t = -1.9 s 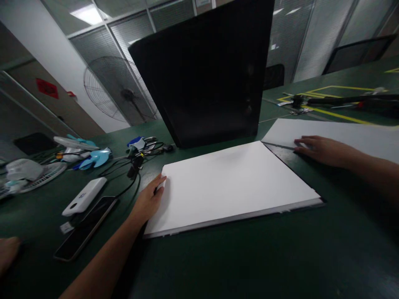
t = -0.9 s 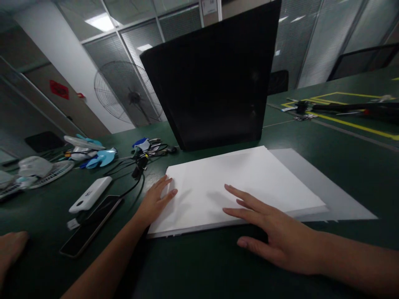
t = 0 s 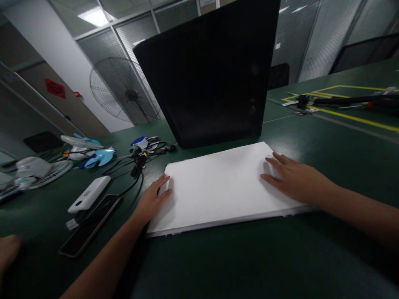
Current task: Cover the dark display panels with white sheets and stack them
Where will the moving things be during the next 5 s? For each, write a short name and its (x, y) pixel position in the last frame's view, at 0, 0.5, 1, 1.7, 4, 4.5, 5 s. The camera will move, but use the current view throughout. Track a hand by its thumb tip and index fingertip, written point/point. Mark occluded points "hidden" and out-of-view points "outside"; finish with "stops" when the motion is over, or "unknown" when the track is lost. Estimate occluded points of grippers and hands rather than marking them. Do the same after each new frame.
translucent white film sheet: (226, 184) (224, 184) (225, 184) (226, 181) hidden (337, 126) (337, 126)
left hand: (170, 190)/(169, 178) (168, 189)/(170, 181) (169, 187)/(170, 182) (170, 185)/(172, 179) (168, 186)/(171, 179) (165, 184)/(168, 178) (148, 176)/(166, 180)
right hand: (262, 175)/(265, 160) (267, 228)/(239, 199) (266, 227)/(238, 200) (270, 220)/(257, 217) unknown

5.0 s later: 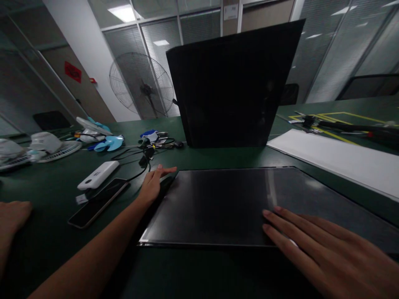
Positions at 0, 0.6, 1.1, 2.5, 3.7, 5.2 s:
dark display panel: (243, 206) (229, 177) (229, 177) (229, 177) hidden hidden
translucent white film sheet: (346, 160) (338, 156) (316, 152) (236, 188) (236, 188) hidden
opaque white sheet: hidden hidden (331, 149) (343, 154) (237, 183) (237, 183)
translucent white film sheet: hidden hidden hidden hidden (335, 155) (241, 185)
left hand: (164, 163)/(176, 171) (181, 181)/(175, 171) (182, 182)/(179, 170) (183, 184)/(182, 172) (181, 179)/(180, 172) (180, 183)/(178, 170)
right hand: (290, 259)/(260, 232) (301, 162)/(310, 155) (313, 157)/(327, 164) (327, 164)/(332, 170) (298, 165)/(301, 153) (251, 222)/(231, 201)

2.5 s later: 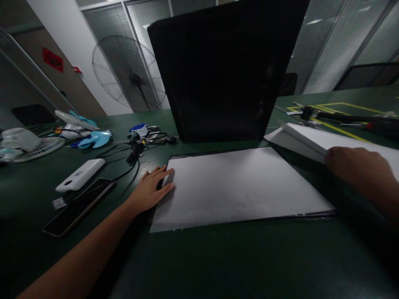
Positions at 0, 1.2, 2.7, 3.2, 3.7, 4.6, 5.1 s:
opaque white sheet: (346, 148) (231, 183) stops
translucent white film sheet: hidden (338, 149) (235, 184) (231, 186) (231, 186) hidden hidden
translucent white film sheet: hidden hidden (343, 151) (349, 153) (310, 164) (237, 184) (231, 184)
right hand: (328, 158)/(332, 164) (297, 160)/(301, 147) (246, 228)/(224, 204) (310, 155)/(315, 155) unknown

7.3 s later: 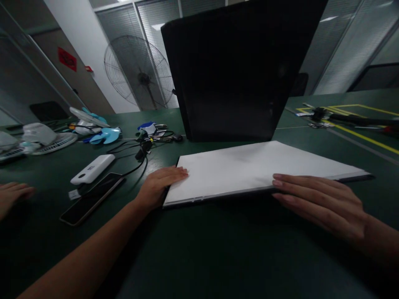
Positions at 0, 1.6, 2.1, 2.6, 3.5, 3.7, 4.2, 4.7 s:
dark display panel: (249, 189) hidden outside outside (234, 175) (234, 175) (234, 175) hidden
translucent white film sheet: (243, 168) hidden hidden hidden (349, 147) (349, 154) (289, 179) (252, 171)
left hand: (179, 183)/(188, 173) (300, 188)/(333, 180) outside (378, 257)/(357, 251) (207, 212)/(201, 178) (203, 211)/(199, 176) (200, 207)/(201, 170) (198, 201)/(206, 184)

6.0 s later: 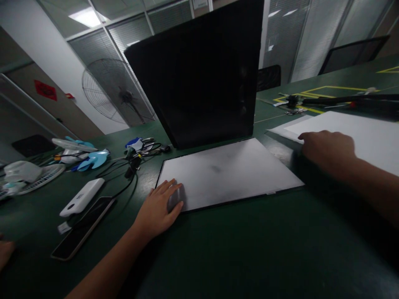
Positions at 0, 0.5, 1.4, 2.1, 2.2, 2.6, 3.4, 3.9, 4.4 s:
opaque white sheet: hidden (344, 136) (344, 136) (344, 136) (342, 134) (328, 138) (256, 184) (231, 178) (215, 170)
translucent white film sheet: (346, 141) (241, 173) (221, 174) stops
left hand: (180, 203)/(182, 186) (181, 198)/(180, 183) (184, 205)/(182, 186) (189, 215)/(185, 186) (189, 215)/(185, 186) (189, 215)/(184, 187) (188, 217)/(184, 183) (166, 201)/(178, 198) (133, 182)/(150, 179)
right hand: (305, 144)/(303, 141) (234, 210)/(220, 207) (246, 203)/(233, 185) (294, 140)/(310, 131) (303, 141)/(321, 138) (311, 146)/(315, 151) (233, 208)/(223, 205) (238, 207)/(218, 199) (249, 182)/(235, 174)

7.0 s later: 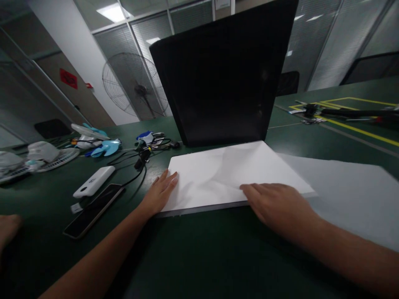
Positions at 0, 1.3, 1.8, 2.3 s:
translucent white film sheet: (324, 189) (226, 175) (230, 173) (232, 172)
left hand: (177, 180)/(177, 174) (177, 181)/(174, 173) (178, 182)/(176, 171) (182, 191)/(182, 174)
right hand: (254, 197)/(244, 193) (275, 162)/(277, 155) (254, 213)/(237, 187) (250, 202)/(240, 182)

